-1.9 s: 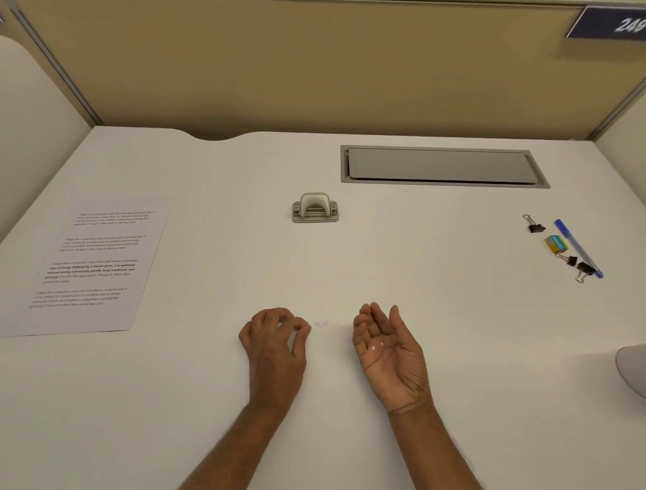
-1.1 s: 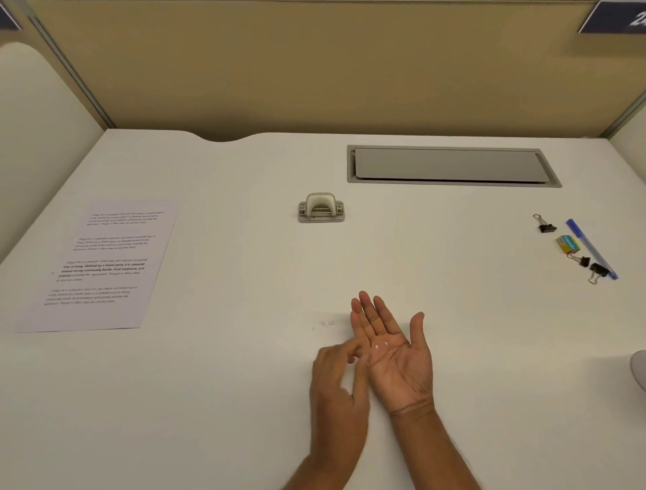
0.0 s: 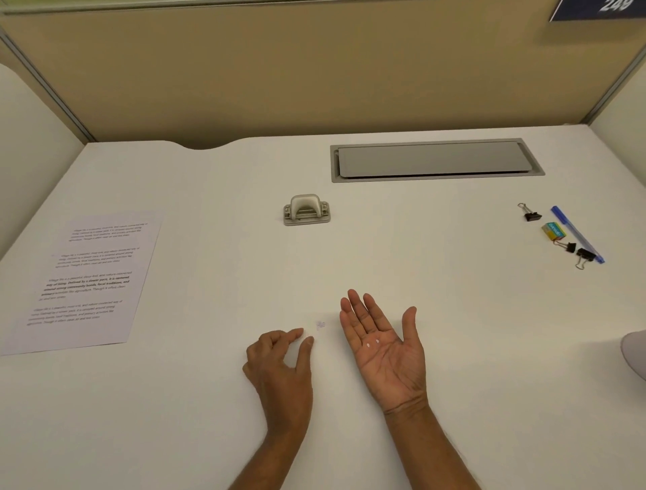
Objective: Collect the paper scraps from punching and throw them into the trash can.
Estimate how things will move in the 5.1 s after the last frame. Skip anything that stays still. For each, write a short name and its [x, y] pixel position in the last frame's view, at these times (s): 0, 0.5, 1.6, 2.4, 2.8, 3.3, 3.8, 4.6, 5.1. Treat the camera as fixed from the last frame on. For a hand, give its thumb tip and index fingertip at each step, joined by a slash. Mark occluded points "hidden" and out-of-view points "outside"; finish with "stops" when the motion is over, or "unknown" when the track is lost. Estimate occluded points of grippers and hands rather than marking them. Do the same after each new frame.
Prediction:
left hand: [309, 340]/[303, 331] [325, 326]/[315, 322] [383, 348]/[384, 351] [367, 350]/[372, 343] [307, 339]/[302, 325] [315, 330]/[315, 330] [311, 324]/[311, 313] [317, 324]/[322, 327] [386, 344]/[388, 342]

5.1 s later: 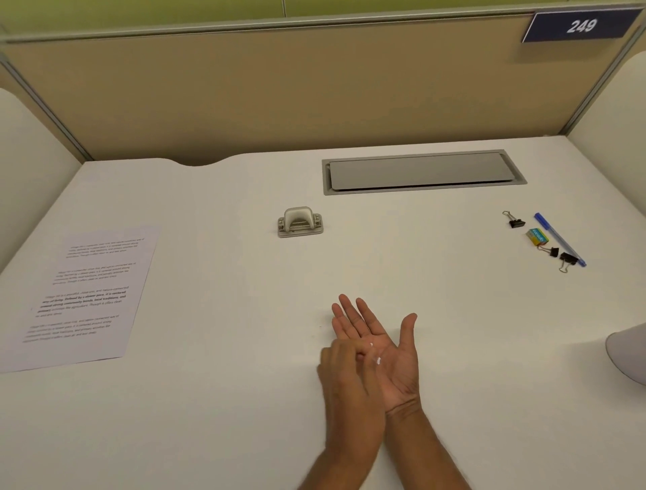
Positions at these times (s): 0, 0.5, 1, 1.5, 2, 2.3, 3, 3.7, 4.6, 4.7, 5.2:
left hand: [377, 349]/[379, 347] [392, 358]/[392, 346] [313, 341]/[309, 331] [306, 339]/[314, 343] [369, 353]/[376, 356] [373, 360]/[379, 351] [321, 328]/[320, 325] [313, 341]/[323, 343] [376, 354]/[381, 348] [375, 353]/[377, 348] [381, 366]/[387, 355]

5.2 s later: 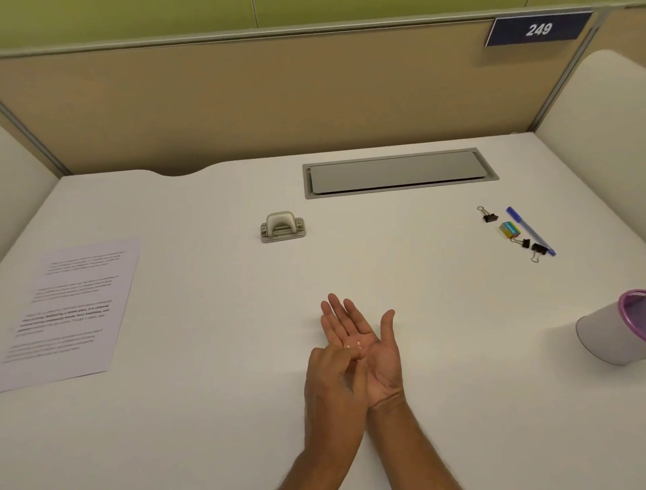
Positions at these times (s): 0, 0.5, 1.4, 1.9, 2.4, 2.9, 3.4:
small white paper scraps: [358, 348] [387, 374] [568, 378] outside outside outside outside
left hand: [364, 362]/[368, 351] [360, 355]/[360, 327] [393, 328]/[363, 300] [476, 317]/[443, 294] [470, 319]/[439, 294] stops
right hand: [383, 308]/[335, 307] [394, 325]/[375, 329] [561, 310]/[580, 351] outside outside outside outside

